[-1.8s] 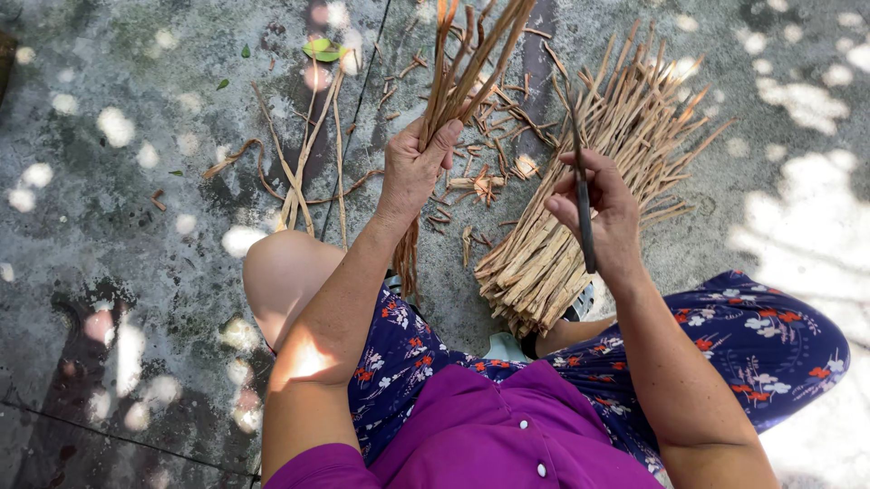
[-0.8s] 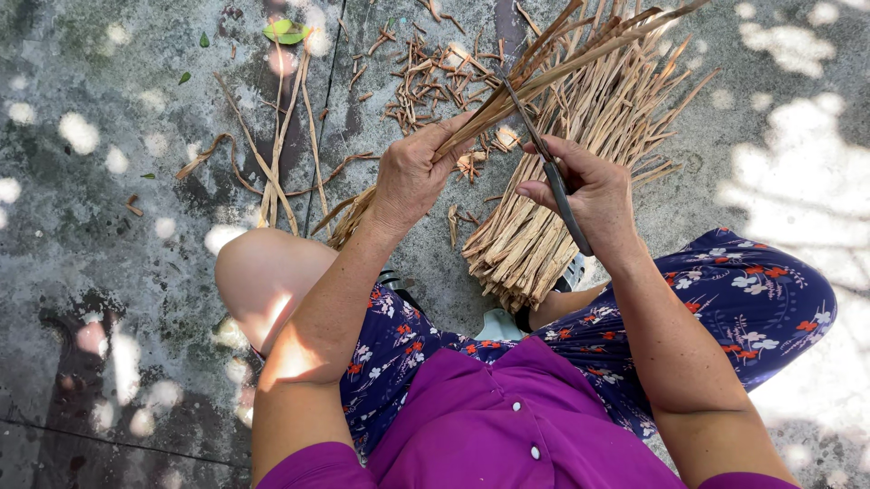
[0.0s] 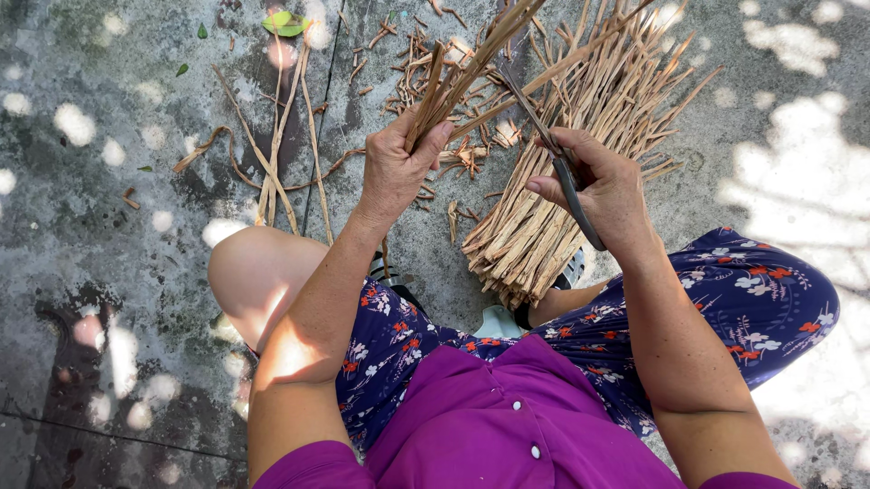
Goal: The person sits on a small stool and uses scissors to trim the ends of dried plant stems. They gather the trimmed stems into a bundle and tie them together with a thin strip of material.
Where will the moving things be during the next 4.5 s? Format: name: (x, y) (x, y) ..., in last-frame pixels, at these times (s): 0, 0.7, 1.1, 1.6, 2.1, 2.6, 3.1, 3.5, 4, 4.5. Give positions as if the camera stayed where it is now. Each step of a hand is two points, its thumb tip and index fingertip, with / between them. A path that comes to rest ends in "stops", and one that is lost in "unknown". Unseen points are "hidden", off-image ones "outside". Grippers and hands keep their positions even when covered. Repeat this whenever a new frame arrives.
black-handled metal scissors: (555, 152) (555, 154) (562, 161) (557, 158) (579, 144) (606, 132) (581, 138) (608, 123) (575, 143) (526, 159)
handful of dried brown stems: (432, 115) (425, 117) (416, 117) (428, 123) (415, 122) (389, 119) (402, 118) (427, 142) (384, 131) (511, 144)
left hand: (449, 129)/(449, 108) (443, 124)/(451, 112) (438, 121)/(443, 104) (448, 132)/(451, 117) (436, 134)/(441, 124) (411, 120)/(418, 107) (423, 130)/(426, 123) (439, 154)/(442, 140) (416, 114)/(420, 97) (508, 62)/(509, 45)
right hand: (527, 188)/(543, 140) (525, 190)/(540, 145) (533, 191)/(544, 152) (528, 185)/(539, 148) (543, 166)/(562, 129) (560, 148)/(579, 121) (546, 159)/(562, 126) (569, 141)/(590, 102) (527, 172)/(554, 108) (483, 180)/(505, 139)

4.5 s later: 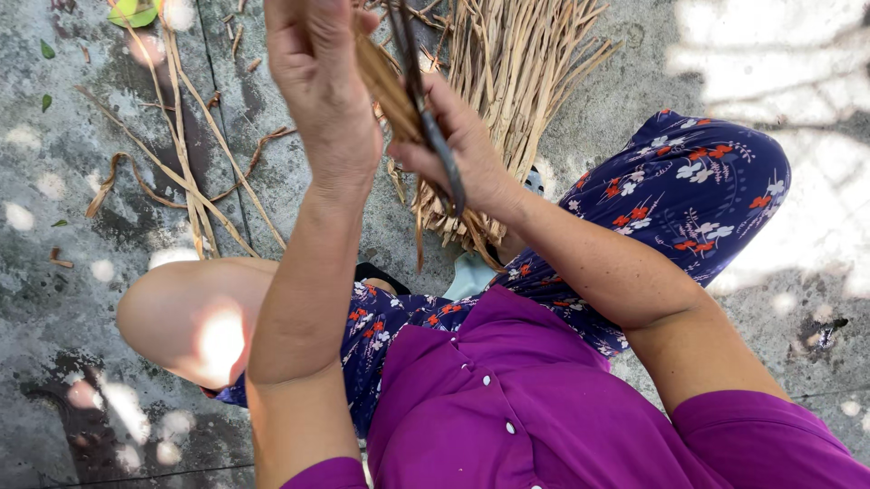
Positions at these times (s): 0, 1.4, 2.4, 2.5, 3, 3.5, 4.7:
black-handled metal scissors: (424, 109) (635, 19) (560, 28) (560, 28) (535, 20) (422, 61) outside
small bunch of long pale dried stems: (190, 170) (190, 170) (234, 155) (232, 144) (230, 108) (114, 140) (361, 138)
left hand: (333, 9)/outside (439, 137)/(417, 130) (303, 204)/(293, 204) (301, 201)/(285, 195) (318, 145)/(312, 148) (289, 1)/(319, 14) (405, 95)/(411, 87)
right hand: (385, 151)/(394, 94) outside outside outside (510, 12)/outside (397, 119)/(395, 52) outside

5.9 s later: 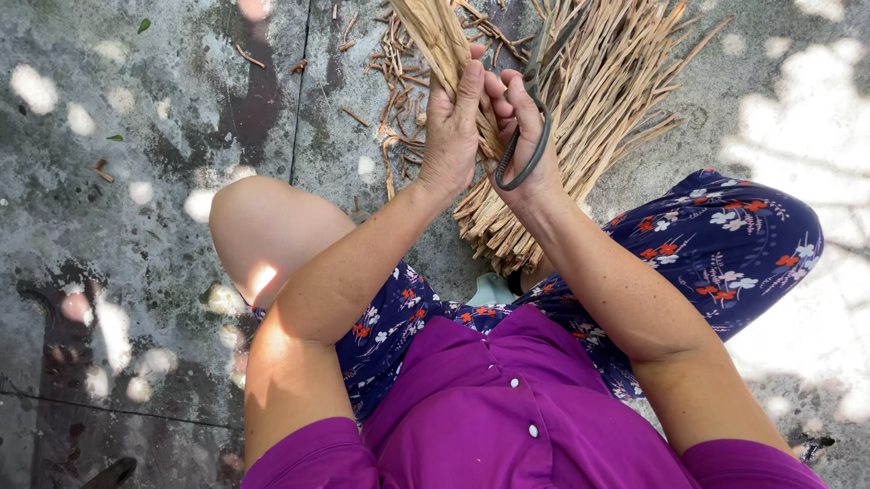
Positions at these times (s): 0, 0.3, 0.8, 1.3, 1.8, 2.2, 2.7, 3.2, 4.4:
black-handled metal scissors: (533, 95) (548, 98) (516, 107) (464, 229) (526, 148) (535, 116) (546, 110) (560, 112) (583, 93)
small bunch of long pale dried stems: (451, 61) (436, 62) (458, 57) (371, 100) (342, 56) (409, 81) (450, 104) (392, 71) (427, 77)
left hand: (466, 64)/(480, 46) (456, 62)/(475, 52) (476, 79)/(491, 63) outside (351, 24)/(379, 25) (433, 86)/(448, 75) (462, 123)/(466, 107) (415, 80)/(433, 66) (435, 90)/(453, 86)
right hand: (520, 83)/(503, 77) (534, 90)/(527, 80) (474, 133)/(493, 102) (446, 235)/(448, 217) (491, 151)/(502, 124) (508, 154)/(522, 105) (514, 145)/(532, 95) (526, 136)/(538, 105) (546, 102)/(562, 77)

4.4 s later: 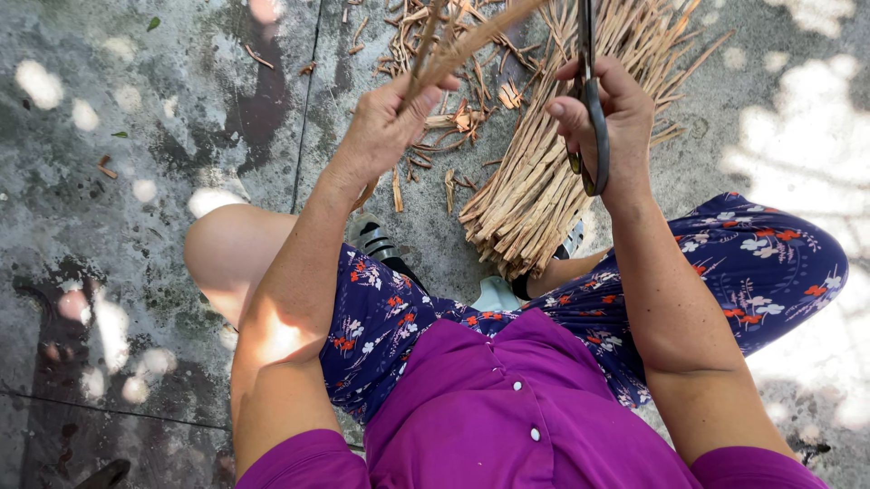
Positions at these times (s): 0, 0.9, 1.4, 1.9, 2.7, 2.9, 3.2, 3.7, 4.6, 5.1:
black-handled metal scissors: (589, 92) (664, 142) (683, 154) (622, 217) (606, 214) stops
small bunch of long pale dried stems: (428, 75) (582, 140) hidden hidden hidden hidden hidden hidden hidden hidden
large bundle of dried stems: (564, 129) (564, 129) (564, 129) (564, 129) (551, 17) (546, 3) (533, 40) (518, 17) outside (573, 6)
thin brown tying strip: hidden (389, 159) (389, 159) (389, 159) (389, 159) (389, 159) (389, 159) (389, 159) (525, 161) (608, 162)
left hand: (436, 88)/(455, 83) (602, 147)/(608, 127) (531, 185)/(520, 181) (540, 210)/(506, 153) (530, 206)/(489, 171) (533, 201)/(500, 156) (521, 210)/(494, 148) (516, 215)/(491, 161) (509, 193)/(488, 152) (507, 208)/(483, 149)

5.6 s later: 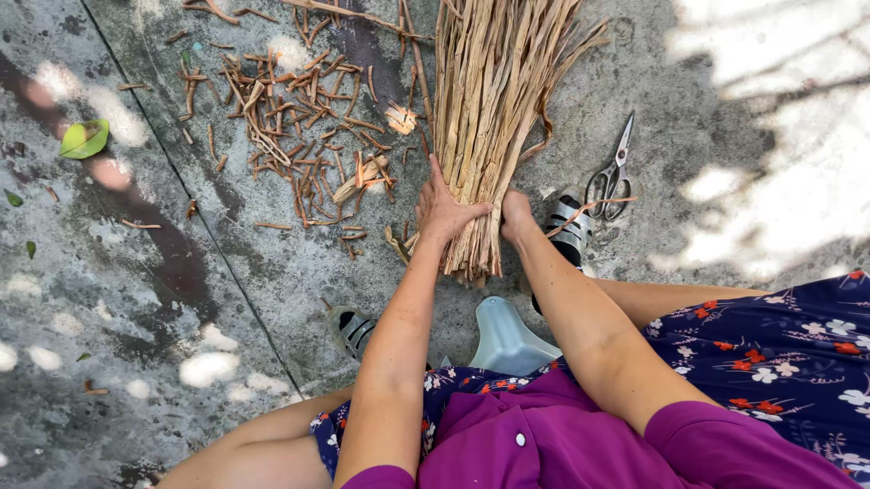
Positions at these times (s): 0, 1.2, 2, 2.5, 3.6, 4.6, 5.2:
large bundle of dried stems: (487, 109) (481, 114) (485, 127) (479, 125) (491, 129) (497, 144) (486, 135)
thin brown tying strip: (546, 136) (552, 120) (558, 136) (563, 146) hidden (443, 122) (433, 140)
left hand: (491, 210)/(425, 155) (475, 194)/(434, 172) (480, 203)/(434, 172) (465, 195)/(450, 156) (470, 196)/(456, 164) (486, 203)/(438, 160) (491, 201)/(437, 158)
right hand: (497, 184)/(480, 182) (503, 163)/(486, 163) (480, 155)/(463, 153) (518, 167)/(492, 154) (487, 171)/(481, 169) (533, 196)/(532, 207) (492, 191)/(487, 195)

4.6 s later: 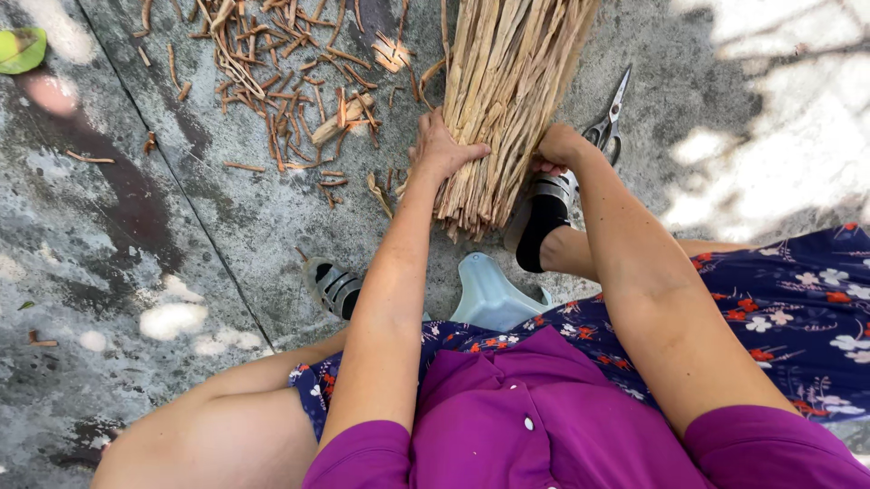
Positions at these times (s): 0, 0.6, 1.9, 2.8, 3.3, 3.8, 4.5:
large bundle of dried stems: (506, 88) (496, 74) (516, 40) (714, 362) (618, 426) (564, 308) (554, 339)
thin brown tying strip: (443, 61) (437, 75) outside (398, 399) (391, 441) (386, 359) (387, 380)
left hand: (487, 156)/(436, 107) (493, 154)/(435, 104) (408, 147)/outside (455, 387)/(352, 345) (422, 380)/(386, 369) (376, 340)/(349, 330) (388, 362)/(369, 349)
right hand: (535, 151)/(534, 162) (498, 142)/(491, 146) outside outside/(348, 466) outside outside (414, 400)/(447, 344)

